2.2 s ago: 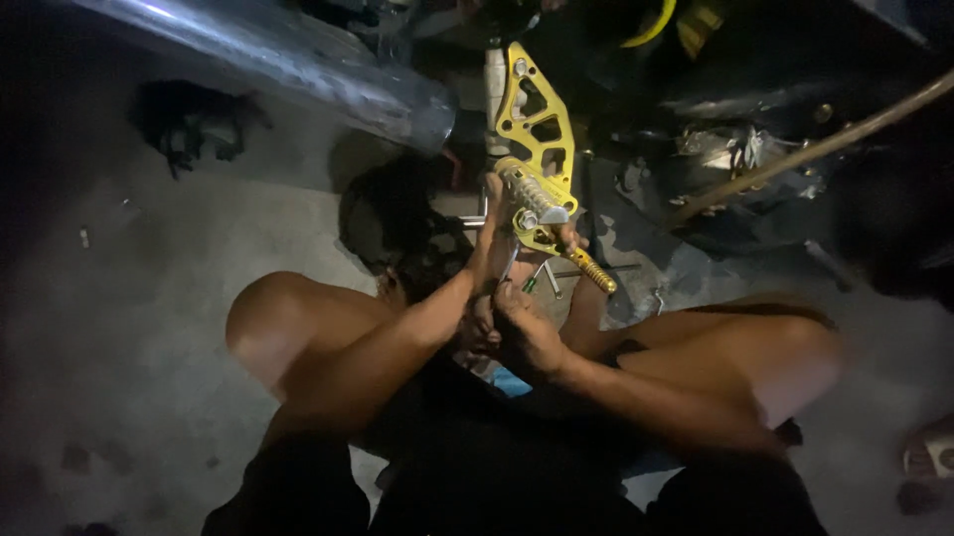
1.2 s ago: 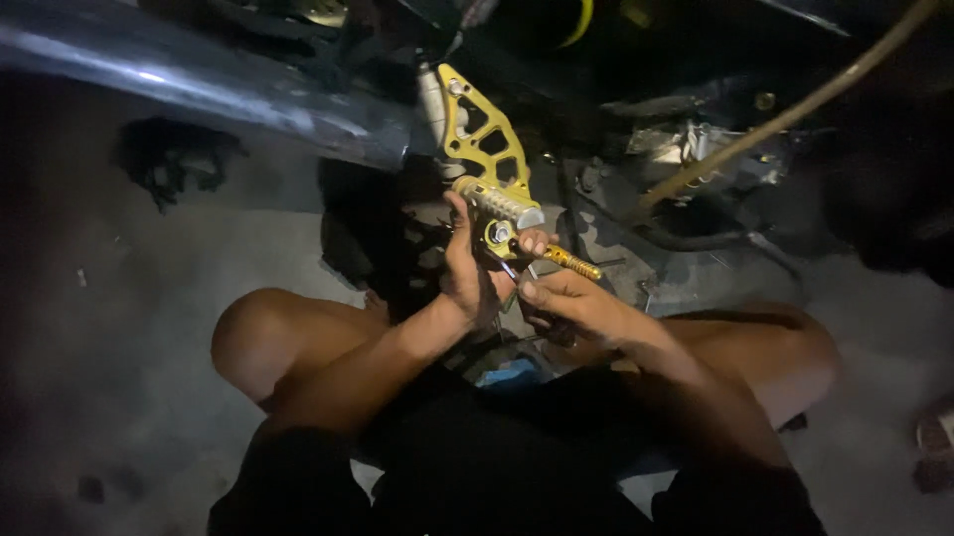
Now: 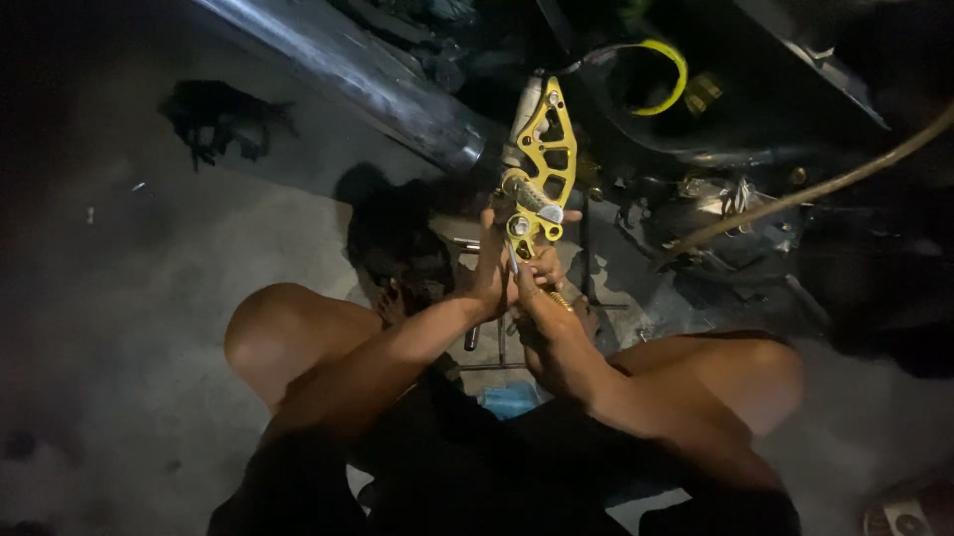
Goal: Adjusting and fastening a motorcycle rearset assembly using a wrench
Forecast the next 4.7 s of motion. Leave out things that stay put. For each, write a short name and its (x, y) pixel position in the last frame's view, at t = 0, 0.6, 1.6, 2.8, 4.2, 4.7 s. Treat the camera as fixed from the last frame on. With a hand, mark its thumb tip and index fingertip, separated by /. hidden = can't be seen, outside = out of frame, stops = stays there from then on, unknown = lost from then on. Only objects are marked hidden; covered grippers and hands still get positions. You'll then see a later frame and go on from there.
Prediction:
gold motorcycle rearset assembly: (537, 182) (530, 183) (547, 195) (557, 195) (568, 202) (564, 203)
silver hex key wrench: (514, 264) (578, 280) (527, 282) (532, 286) (556, 280) (550, 289)
left hand: (503, 206)/(575, 213) (469, 186)/(548, 211) (503, 230)/(538, 244) (527, 230)/(544, 221) (545, 237)/(592, 262) (513, 239)/(528, 251)
right hand: (523, 329)/(516, 267) (550, 330)/(531, 302) (536, 304)/(523, 290) (534, 314)/(525, 299) (558, 290)/(538, 314) (558, 289)/(544, 339)

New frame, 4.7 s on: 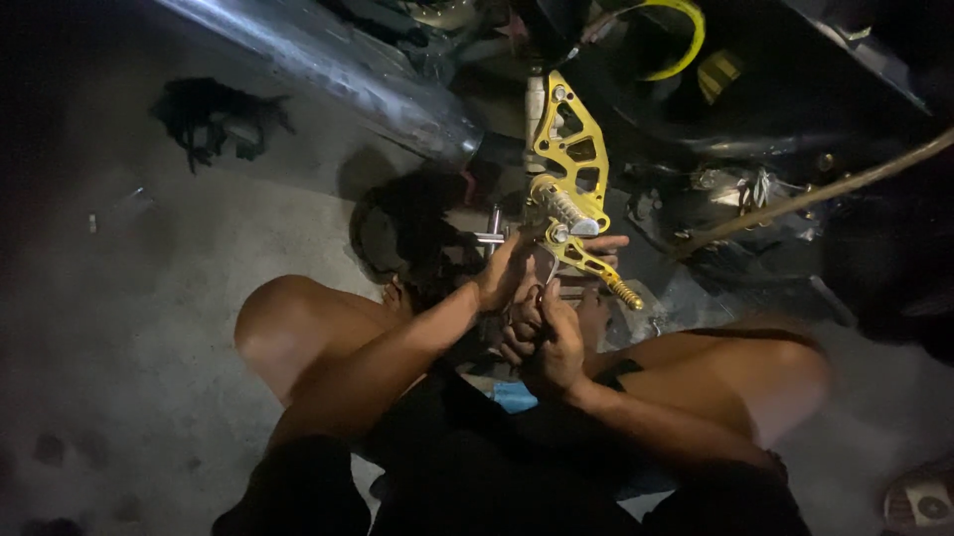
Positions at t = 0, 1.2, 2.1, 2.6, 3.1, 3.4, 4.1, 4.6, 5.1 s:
gold motorcycle rearset assembly: (566, 185) (570, 178) (534, 186) (548, 207) (541, 203) (547, 194) (536, 184) (543, 191) (543, 193)
silver hex key wrench: (550, 277) (547, 269) (537, 273) (521, 312) hidden hidden hidden hidden hidden
left hand: (515, 224)/(531, 235) (533, 196)/(586, 222) (509, 210)/(539, 216) (510, 227)/(549, 233) (496, 234)/(557, 233) (509, 234)/(555, 228) (491, 207)/(542, 205) (496, 216)/(541, 228) (492, 217)/(551, 229)
right hand: (558, 276)/(545, 329) (548, 271)/(530, 313) (539, 292)/(530, 290) (528, 327)/(523, 340) (533, 305)/(544, 285) (541, 249)/(526, 240) (545, 299)/(566, 272) (551, 265)/(550, 259) (562, 287)/(559, 285)

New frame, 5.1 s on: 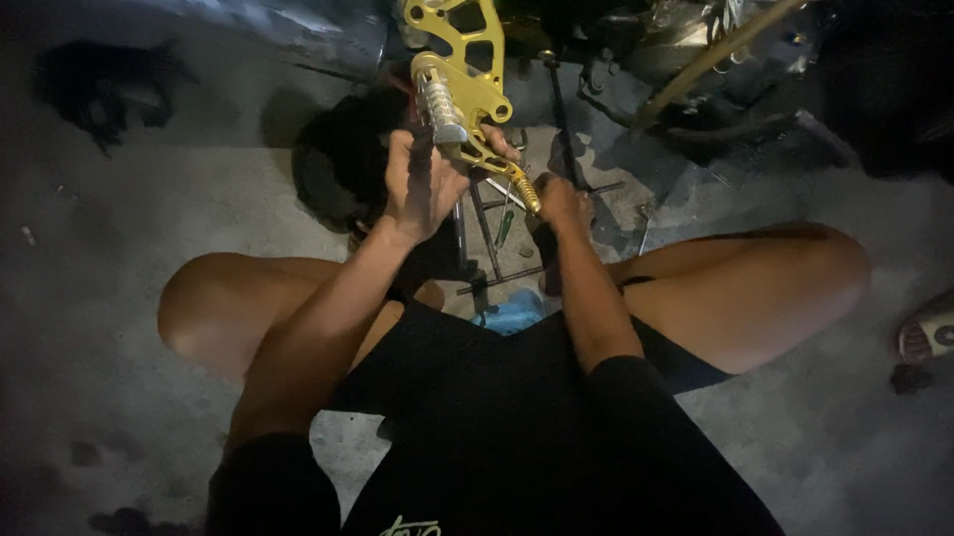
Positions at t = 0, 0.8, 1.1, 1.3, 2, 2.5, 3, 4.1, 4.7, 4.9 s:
gold motorcycle rearset assembly: (459, 82) (455, 77) (450, 77) (456, 79) (467, 79) (471, 77) (463, 55) (469, 51) (458, 49) (470, 44)
silver hex key wrench: hidden hidden hidden hidden hidden (566, 158) (634, 185) (495, 169) (379, 186) (386, 184)
left hand: (399, 129)/(486, 127) (415, 118)/(463, 118) (402, 134)/(478, 127) (412, 134)/(485, 132) (449, 142)/(462, 135) (412, 128)/(491, 103) (411, 120)/(493, 134) (420, 129)/(506, 117) (417, 129)/(489, 131) (427, 117)/(497, 111)
right hand: (540, 194)/(538, 193) (501, 228)/(502, 233) (521, 204)/(559, 185) (551, 176)/(554, 180) (506, 163)/(501, 138) (540, 162)/(542, 159) (791, 231)/(766, 201) (571, 182)/(590, 112) (484, 193)/(481, 248) (494, 178)/(477, 227)

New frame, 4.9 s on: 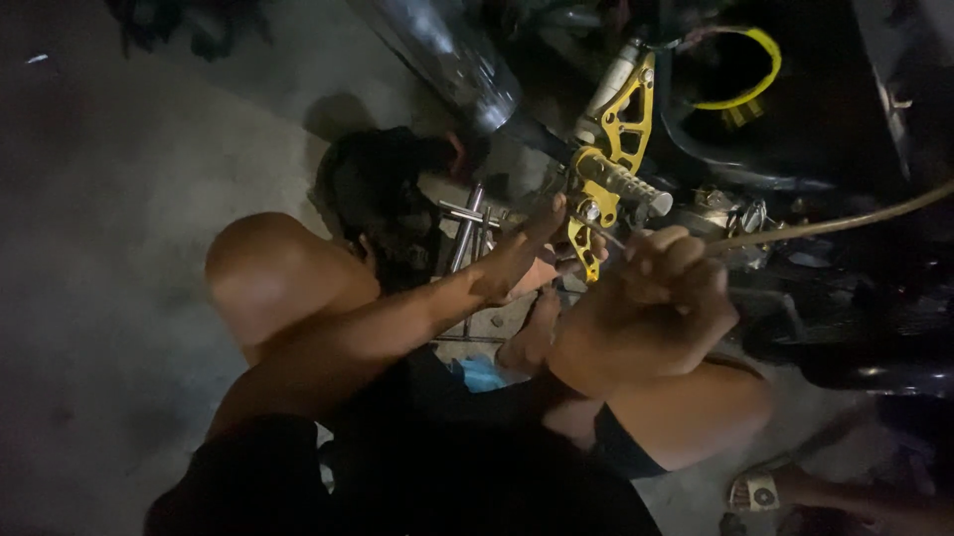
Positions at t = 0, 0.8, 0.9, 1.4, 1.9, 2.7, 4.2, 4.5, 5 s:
gold motorcycle rearset assembly: (613, 164) (608, 170) (612, 175) (594, 185) (597, 190) (596, 189) (598, 190) (592, 192) (600, 177)
silver hex key wrench: (614, 241) (598, 268) (583, 266) (572, 259) (577, 262) (575, 259) (560, 275) (564, 275) (576, 269)
left hand: (562, 194)/(595, 212) (572, 192)/(597, 215) (570, 196)/(602, 218) (542, 219)/(556, 241) (535, 221)/(550, 250) (540, 228)/(555, 246) (562, 180)/(594, 219) (553, 193)/(593, 202) (545, 170)/(604, 200)
right hand: (740, 277)/(682, 299) (611, 270)/(589, 247) (598, 275)/(583, 250) (571, 263)/(568, 234) (568, 276)/(571, 249) (567, 294)/(551, 245) (544, 303)/(536, 314) (566, 301)/(569, 268) (557, 306)/(566, 281)

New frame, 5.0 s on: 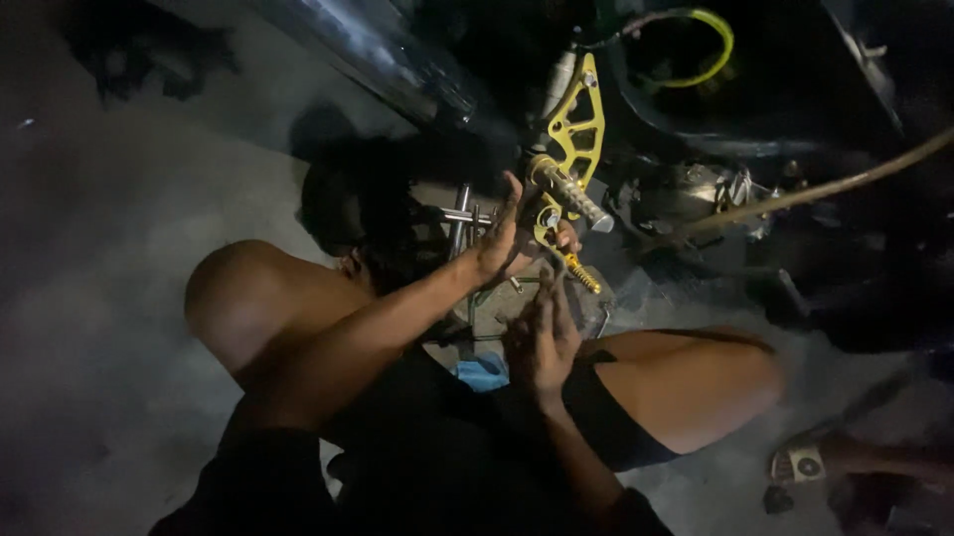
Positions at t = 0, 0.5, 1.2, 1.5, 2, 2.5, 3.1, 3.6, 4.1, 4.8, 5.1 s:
gold motorcycle rearset assembly: (568, 173) (589, 159) (606, 165) (608, 161) (627, 168) (614, 166) (609, 164) (603, 169) (600, 175) stops
silver hex key wrench: (558, 268) (565, 277) (577, 314) (581, 296) (587, 288) (594, 281) (596, 292) (593, 288) (579, 285) (575, 286) (569, 282)
left hand: (510, 174)/(576, 195) (540, 197)/(603, 196) (536, 215)/(573, 226) (545, 204)/(583, 219) (566, 221)/(586, 210) (562, 215)/(573, 214) (548, 222)/(545, 225) (547, 217)/(556, 215) (545, 218)/(555, 218) (541, 220)/(539, 229) (546, 222)/(544, 226)
right hand: (542, 308)/(550, 281) (560, 289)/(565, 257) (592, 307)/(583, 259) (579, 307)/(600, 255) (595, 301)/(614, 246) (595, 298)/(620, 250) (602, 306)/(619, 257) (600, 300)/(619, 255) (569, 313)/(588, 266) (571, 307)/(603, 271) (572, 299)/(596, 263)

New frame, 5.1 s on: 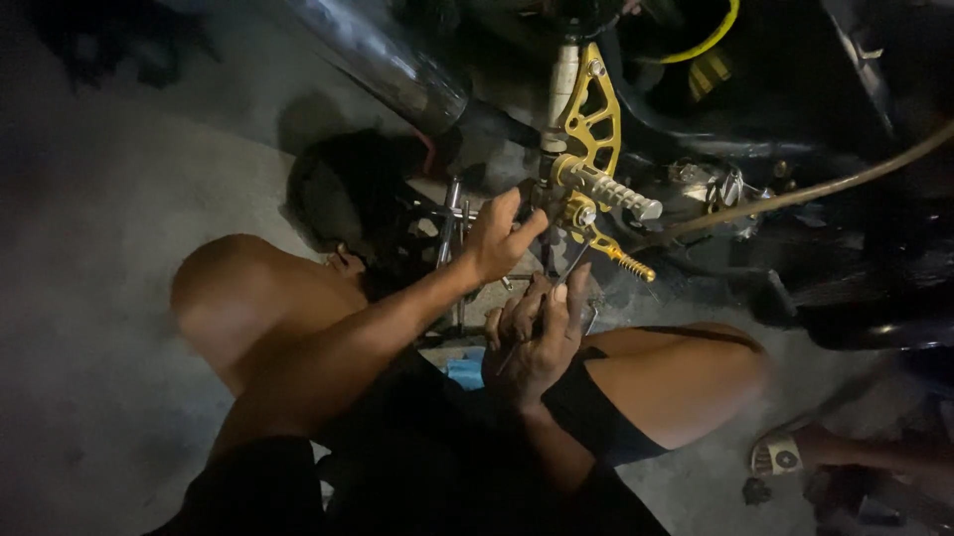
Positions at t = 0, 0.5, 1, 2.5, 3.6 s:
gold motorcycle rearset assembly: (592, 170) (591, 165) (590, 164) (566, 166) (566, 160)
left hand: (539, 216)/(537, 220) (545, 226)/(535, 215) (555, 225)/(540, 212) (533, 184)/(509, 220) (586, 160)/(570, 169)
right hand: (567, 294)/(591, 257) (544, 291)/(539, 254) (560, 282)/(542, 260) (547, 293)/(558, 264) (544, 303)/(566, 275)

